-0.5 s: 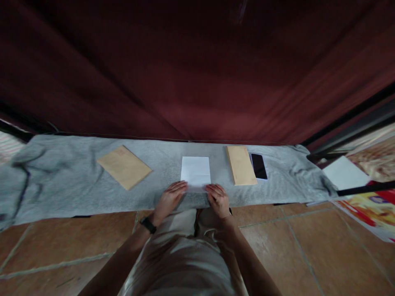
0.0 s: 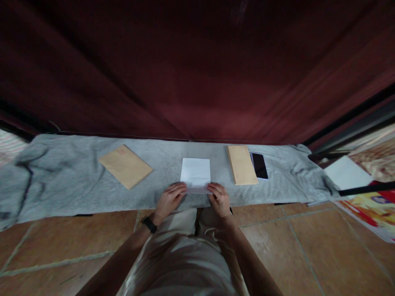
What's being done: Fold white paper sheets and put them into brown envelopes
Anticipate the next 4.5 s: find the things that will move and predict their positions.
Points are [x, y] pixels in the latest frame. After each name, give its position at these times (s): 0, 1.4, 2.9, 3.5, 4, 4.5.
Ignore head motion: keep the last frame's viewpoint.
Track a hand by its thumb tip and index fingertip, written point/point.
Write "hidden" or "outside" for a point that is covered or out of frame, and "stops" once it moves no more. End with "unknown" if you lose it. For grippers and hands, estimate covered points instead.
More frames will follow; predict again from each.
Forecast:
left hand: [184, 194]/[188, 191] [183, 182]/[182, 186] [183, 171]/[182, 176] [184, 169]/[183, 173] [184, 168]/[182, 171] [183, 166]/[181, 169]
right hand: [210, 194]/[205, 188] [209, 183]/[209, 184] [209, 171]/[209, 175] [210, 169]/[211, 172] stops

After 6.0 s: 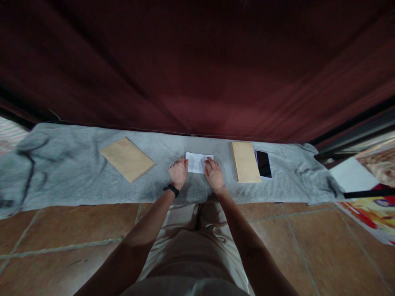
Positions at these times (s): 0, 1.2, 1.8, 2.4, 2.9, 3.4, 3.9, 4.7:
left hand: [187, 162]/[183, 163] [199, 170]/[197, 159] [193, 171]/[193, 160] [193, 171]/[193, 160] [194, 171]/[193, 159] [203, 171]/[204, 161] [204, 168]/[203, 158] [196, 168]/[194, 157]
right hand: [207, 169]/[204, 162] [209, 170]/[204, 162] [196, 165]/[193, 158] [197, 166]/[198, 158] [205, 168]/[208, 159] [208, 169]/[210, 160] stops

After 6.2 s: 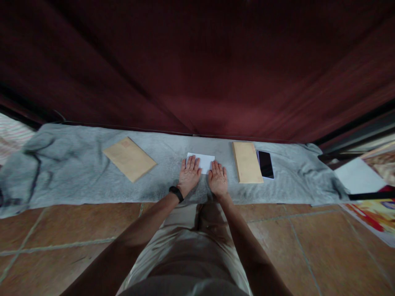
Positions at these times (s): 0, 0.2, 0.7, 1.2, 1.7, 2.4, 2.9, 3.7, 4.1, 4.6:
left hand: [200, 170]/[198, 160] [200, 170]/[199, 159] [200, 170]/[199, 160] [199, 170]/[198, 160] [199, 170]/[198, 159] [198, 170]/[198, 159] [201, 170]/[198, 159] [195, 176]/[200, 170] [194, 174]/[199, 170] [191, 164]/[191, 163]
right hand: [211, 172]/[212, 163] [213, 173]/[214, 163] [204, 170]/[203, 161] [210, 169]/[210, 160] [215, 168]/[216, 159] [209, 164]/[210, 156] [216, 166]/[218, 158] [206, 175]/[207, 166] [206, 174]/[205, 166] [213, 165]/[209, 163]

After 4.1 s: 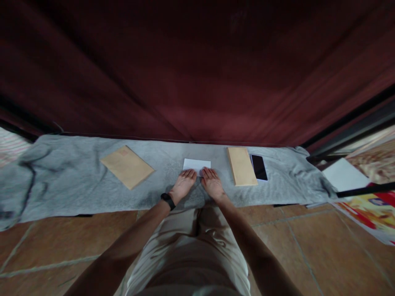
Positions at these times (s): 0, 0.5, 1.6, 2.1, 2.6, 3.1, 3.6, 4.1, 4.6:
white paper sheet: [197, 168] [198, 171] [198, 177] stops
left hand: [192, 180]/[197, 175] [189, 169]/[189, 168] [187, 171]/[186, 167] [187, 172]/[186, 166] [199, 180]/[202, 170] [204, 185]/[204, 174] [199, 187]/[201, 176] [199, 189]/[199, 177] [195, 189]/[200, 178]
right hand: [203, 179]/[202, 171] [210, 169]/[206, 167] [193, 181]/[196, 171] [203, 182]/[208, 172] [205, 183]/[209, 172] [206, 183]/[208, 173] [208, 184]/[211, 174] [211, 185]/[213, 175] [192, 180]/[193, 172]

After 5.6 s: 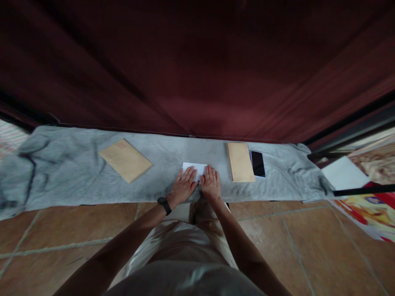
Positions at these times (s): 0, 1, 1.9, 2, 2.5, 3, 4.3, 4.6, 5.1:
left hand: [196, 183]/[196, 172] [198, 177]/[196, 166] [197, 177]/[195, 166] [197, 177]/[195, 166] [212, 185]/[212, 175] [209, 193]/[211, 180] [211, 180]/[209, 168] [207, 179]/[204, 167] [200, 179]/[194, 166]
right hand: [202, 177]/[206, 168] [203, 177]/[206, 168] [208, 188]/[208, 178] [209, 190]/[208, 180] stops

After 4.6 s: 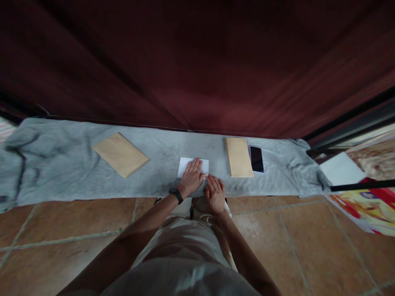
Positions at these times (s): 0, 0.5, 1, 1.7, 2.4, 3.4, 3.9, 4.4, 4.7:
left hand: [204, 175]/[202, 162] [197, 174]/[192, 162] [194, 174]/[188, 162] [195, 175]/[189, 162] [194, 175]/[188, 162] [189, 162]/[190, 163] [190, 168]/[191, 164] [186, 164]/[190, 166] [189, 165]/[188, 167]
right hand: [208, 188]/[206, 177] [208, 188]/[206, 178] [208, 188]/[206, 178] [200, 180]/[199, 171] [206, 183]/[205, 173] [208, 183]/[207, 172] [209, 181]/[205, 171] [211, 167]/[208, 165] [210, 160]/[207, 153]

